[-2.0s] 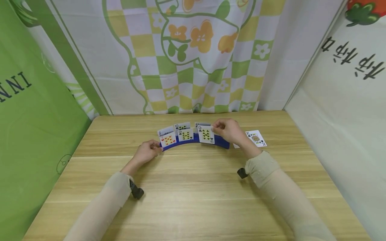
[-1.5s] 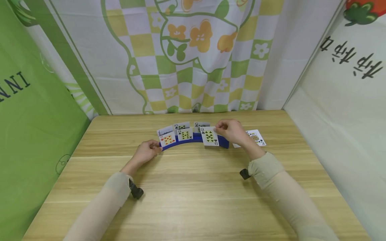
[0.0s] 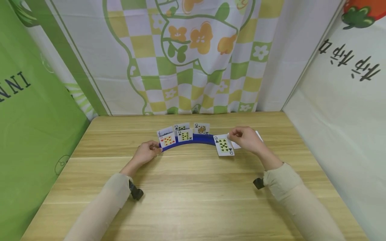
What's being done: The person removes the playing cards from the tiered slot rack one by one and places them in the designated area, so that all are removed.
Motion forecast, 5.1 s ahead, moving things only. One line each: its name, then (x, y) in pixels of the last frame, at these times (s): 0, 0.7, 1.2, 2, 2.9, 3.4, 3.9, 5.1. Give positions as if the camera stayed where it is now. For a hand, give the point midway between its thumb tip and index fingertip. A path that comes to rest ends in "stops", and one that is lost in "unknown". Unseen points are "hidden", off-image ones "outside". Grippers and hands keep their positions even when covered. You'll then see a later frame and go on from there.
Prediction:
ten of clubs playing card: (224, 145) (233, 149) (237, 152) (243, 155) (244, 159) stops
right hand: (231, 136) (240, 141) (244, 143) (250, 146) (252, 151) (253, 150) (253, 147) (239, 140)

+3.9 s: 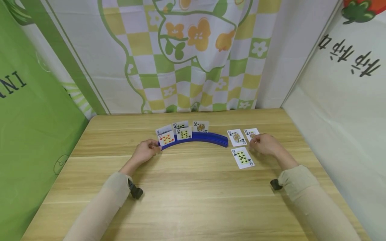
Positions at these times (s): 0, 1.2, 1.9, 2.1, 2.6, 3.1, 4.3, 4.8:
right hand: (252, 144) (239, 138) (232, 135) (231, 134) (227, 132) (224, 129) (213, 124) (210, 123)

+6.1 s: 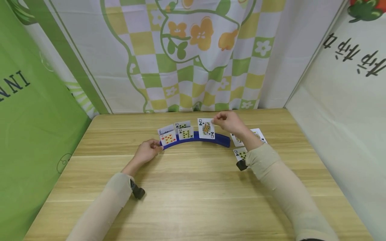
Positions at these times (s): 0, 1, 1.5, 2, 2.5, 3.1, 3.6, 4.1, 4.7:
queen of clubs playing card: (206, 129) (217, 133) (225, 135) (234, 136) (243, 137) (255, 142) (264, 149) (267, 153) (267, 157)
right hand: (215, 122) (226, 124) (233, 126) (243, 127) (251, 129) (262, 134) (271, 139) (272, 142) (271, 147)

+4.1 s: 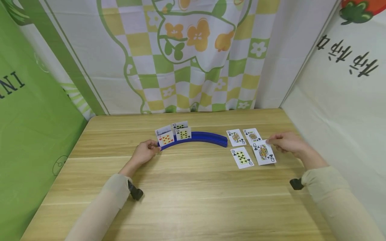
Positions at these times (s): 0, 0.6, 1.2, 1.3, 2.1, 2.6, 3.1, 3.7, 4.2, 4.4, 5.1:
right hand: (268, 142) (267, 146) (269, 147) (270, 147) (259, 138) (252, 138) (245, 137) (235, 134) (227, 133) (225, 133) (217, 131)

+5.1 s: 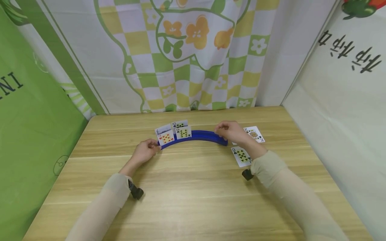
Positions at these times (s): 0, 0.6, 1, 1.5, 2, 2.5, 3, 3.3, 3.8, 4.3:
ten of spades playing card: (183, 133) (183, 133) (183, 133) (183, 133) (183, 133) (183, 133) (183, 133) (184, 133) (186, 132) (192, 133)
right hand: (217, 130) (211, 129) (208, 129) (203, 129) (199, 128) (195, 128) (192, 127) (191, 127) (193, 124) (198, 125)

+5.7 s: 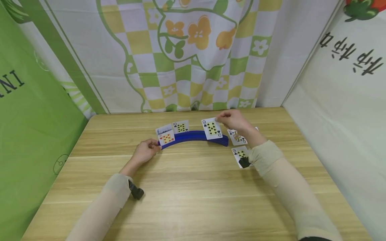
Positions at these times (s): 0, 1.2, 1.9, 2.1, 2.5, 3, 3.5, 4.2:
ten of spades playing card: (212, 129) (231, 126) (244, 126) (246, 125) (254, 127) (263, 129) (271, 133) (274, 136)
right hand: (219, 120) (237, 117) (250, 116) (253, 117) (261, 118) (269, 120) (276, 123) (280, 127)

